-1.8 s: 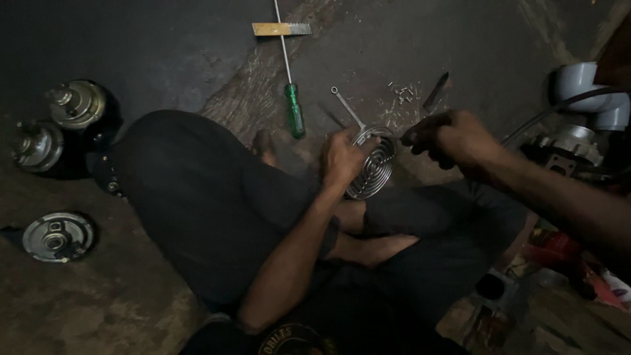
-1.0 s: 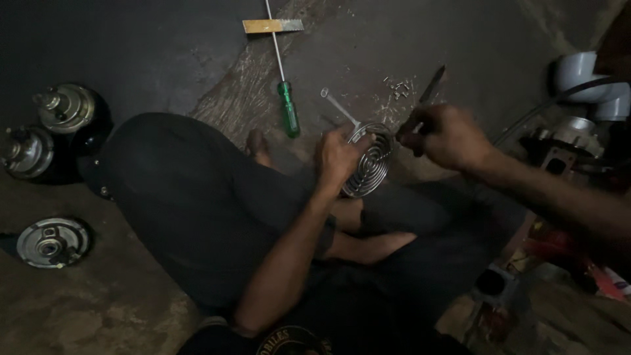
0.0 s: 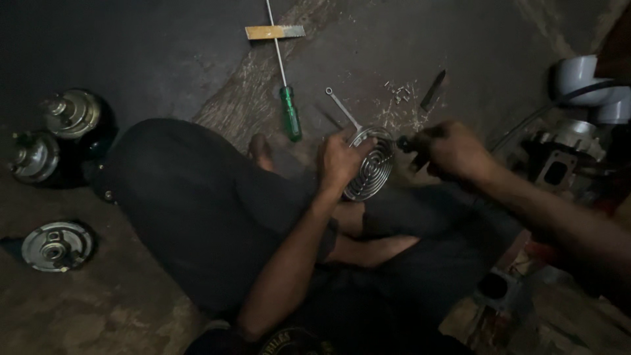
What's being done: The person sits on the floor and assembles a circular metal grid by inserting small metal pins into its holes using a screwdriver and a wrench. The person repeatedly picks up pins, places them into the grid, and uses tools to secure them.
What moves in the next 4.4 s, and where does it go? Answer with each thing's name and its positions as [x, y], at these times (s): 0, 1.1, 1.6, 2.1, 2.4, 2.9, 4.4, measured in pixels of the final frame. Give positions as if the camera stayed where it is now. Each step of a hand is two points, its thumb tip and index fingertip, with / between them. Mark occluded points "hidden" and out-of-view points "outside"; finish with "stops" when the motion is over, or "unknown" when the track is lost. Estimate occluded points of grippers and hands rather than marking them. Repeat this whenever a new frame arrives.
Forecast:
round metal horn with circular grid: [369, 166] [369, 166] [369, 166] [369, 166] [366, 167] [367, 166] [363, 185]
small green-handled screwdriver: [404, 144] [401, 141] [402, 143] [403, 140] [402, 138] [404, 139] [376, 133]
small silver wrench: [344, 108] [345, 106] [346, 106] [344, 107] [327, 89] stops
left hand: [374, 140]/[359, 130] [372, 142]/[364, 136] [373, 141]/[364, 134] [372, 142]/[360, 132] [374, 142]/[345, 112] [372, 142]/[357, 126] [369, 205]/[375, 177]
right hand: [413, 137]/[413, 142] [414, 151]/[417, 125] [415, 142]/[418, 134] [416, 139]/[417, 121] [408, 154]/[409, 131] [418, 137]/[419, 127] [371, 142]/[363, 136]

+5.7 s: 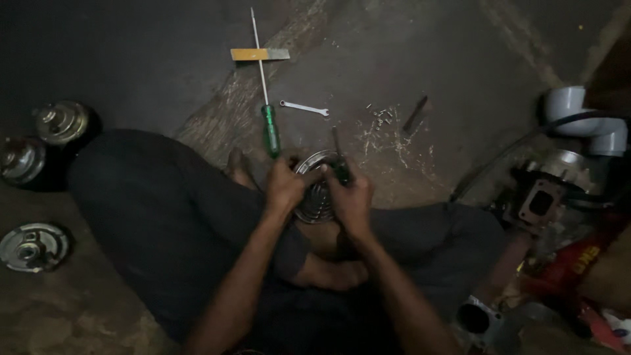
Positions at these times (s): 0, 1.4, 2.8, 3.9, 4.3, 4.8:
small green-handled screwdriver: [341, 168] [394, 136] [371, 170] stops
dark sandpaper piece: [415, 114] [415, 114] [394, 188] [374, 194] [368, 193] [370, 208]
left hand: [326, 167]/[306, 153] [326, 173]/[308, 152] [397, 194]/[395, 147] [373, 196]/[369, 169] [365, 186]/[365, 159] [372, 193]/[371, 190]
right hand: [325, 167]/[331, 158] [376, 124]/[378, 131] [408, 209]/[402, 211] [392, 214]/[395, 199] [388, 215]/[389, 192] [391, 212]/[387, 204]

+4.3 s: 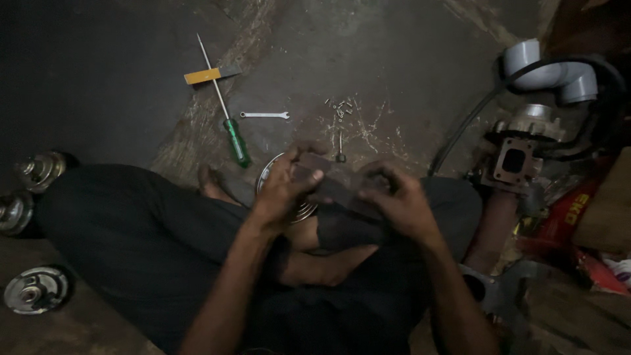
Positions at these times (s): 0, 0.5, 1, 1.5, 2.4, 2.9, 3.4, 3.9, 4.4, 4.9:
round metal horn with circular grid: [280, 187] [280, 187] [280, 187] [280, 187] [280, 187] [280, 187] [280, 187] [280, 187] [280, 197] [271, 201]
dark sandpaper piece: [340, 183] [346, 198] [349, 189] [324, 238] [367, 296] hidden hidden hidden [383, 167] [378, 162]
left hand: [324, 175]/[325, 151] [334, 182]/[337, 179] [339, 167]/[342, 175] [318, 255]/[322, 235] [342, 281]/[361, 270] [202, 117]/[191, 127] [224, 95]/[210, 91] [277, 145]/[260, 127] [296, 187]/[262, 145] [271, 171]/[265, 147]
right hand: [359, 200]/[356, 178] [360, 197]/[356, 190] [370, 182]/[367, 180] [351, 247]/[340, 235] [424, 297]/[387, 253] [360, 192]/[346, 166] unknown

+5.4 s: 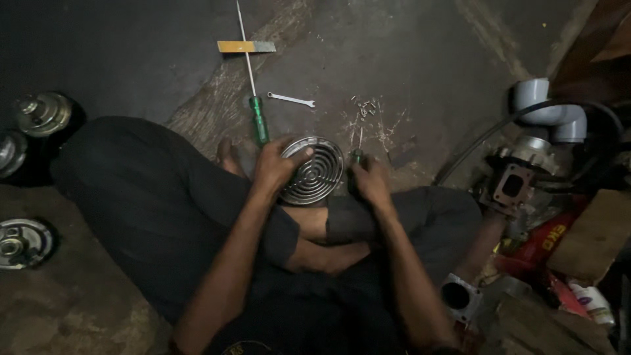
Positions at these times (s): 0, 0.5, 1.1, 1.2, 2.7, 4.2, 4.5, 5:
round metal horn with circular grid: [311, 172] [306, 197] [312, 204] [318, 197] hidden [310, 183] [311, 177] [305, 166]
small green-handled screwdriver: [358, 158] [377, 149] [377, 149] [377, 149] [377, 149] [377, 149] [377, 149] [373, 144]
small silver wrench: [292, 100] [292, 100] [292, 100] [292, 100] [372, 178] [341, 189] [345, 180] [290, 119]
left hand: [315, 146]/[300, 131] [315, 229]/[330, 201] [328, 248]/[339, 229] [332, 241]/[343, 222] [361, 182]/[366, 158] [321, 203]/[339, 180] [337, 195]/[337, 176] [282, 135]/[284, 144]
right hand: [346, 156]/[355, 153] [329, 174]/[317, 152] [323, 132]/[321, 117] [310, 110]/[309, 92] [359, 175]/[359, 166] [353, 180]/[356, 182] [378, 158]/[360, 173] [362, 158]/[387, 143]

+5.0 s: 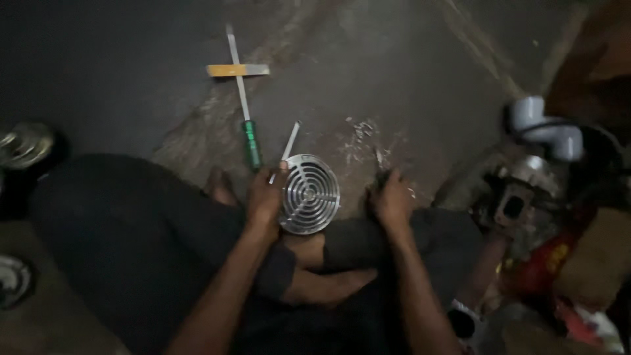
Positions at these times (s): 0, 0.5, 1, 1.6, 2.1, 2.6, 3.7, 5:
round metal horn with circular grid: [309, 194] [318, 195] [320, 188] [320, 184] [323, 180] [319, 181] stops
small green-handled screwdriver: [383, 174] [351, 187] [307, 170] [296, 154] [295, 140] [294, 142] [298, 144] [301, 141]
small silver wrench: [291, 142] [318, 140] [313, 133] [314, 131] [309, 128] [309, 131] [303, 124] [279, 131]
left hand: [285, 163]/[286, 170] [316, 175]/[305, 164] [318, 166]/[308, 153] [318, 157]/[314, 148] [289, 139]/[302, 145] [291, 138]/[309, 158] [291, 138]/[306, 151] [291, 137]/[303, 146]
right hand: [367, 183]/[393, 167] [377, 198]/[385, 180] [352, 187]/[355, 171] [347, 160]/[341, 147] [341, 141]/[338, 129] [342, 145]/[331, 136] [334, 147]/[344, 145] [340, 140]/[342, 126]

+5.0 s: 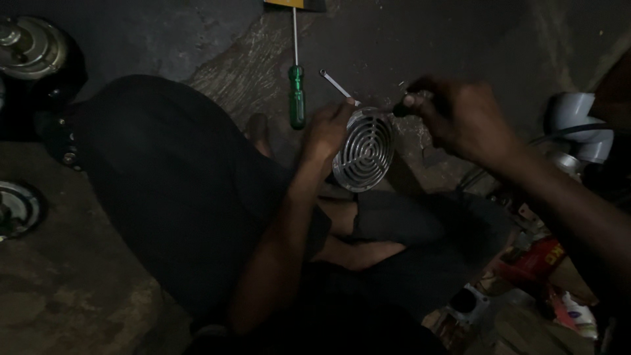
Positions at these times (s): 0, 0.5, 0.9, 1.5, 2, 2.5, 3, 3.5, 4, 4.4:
round metal horn with circular grid: [364, 150] [362, 150] [363, 151] [362, 150] [362, 148] [362, 147] [358, 151] [350, 155] [346, 158] [352, 157]
small green-handled screwdriver: [400, 109] [403, 115] [401, 114] [401, 116] [400, 111] [398, 108] [394, 116] [387, 122] [390, 126] [392, 127]
left hand: [351, 96]/[354, 107] [347, 102]/[355, 110] [349, 100]/[357, 106] [348, 102]/[355, 109] [348, 99]/[355, 107] [349, 95]/[357, 101] [349, 90]/[359, 106] [339, 93]/[345, 113] [341, 101]/[330, 120] [339, 100]/[347, 118]
right hand: [413, 111]/[414, 94] [412, 109]/[417, 95] [416, 105]/[416, 102] [413, 111]/[416, 114] [415, 109]/[405, 108] [413, 109]/[402, 102] [405, 131]/[398, 112] [378, 131]/[370, 106] [399, 140]/[388, 119] [399, 133]/[387, 124]

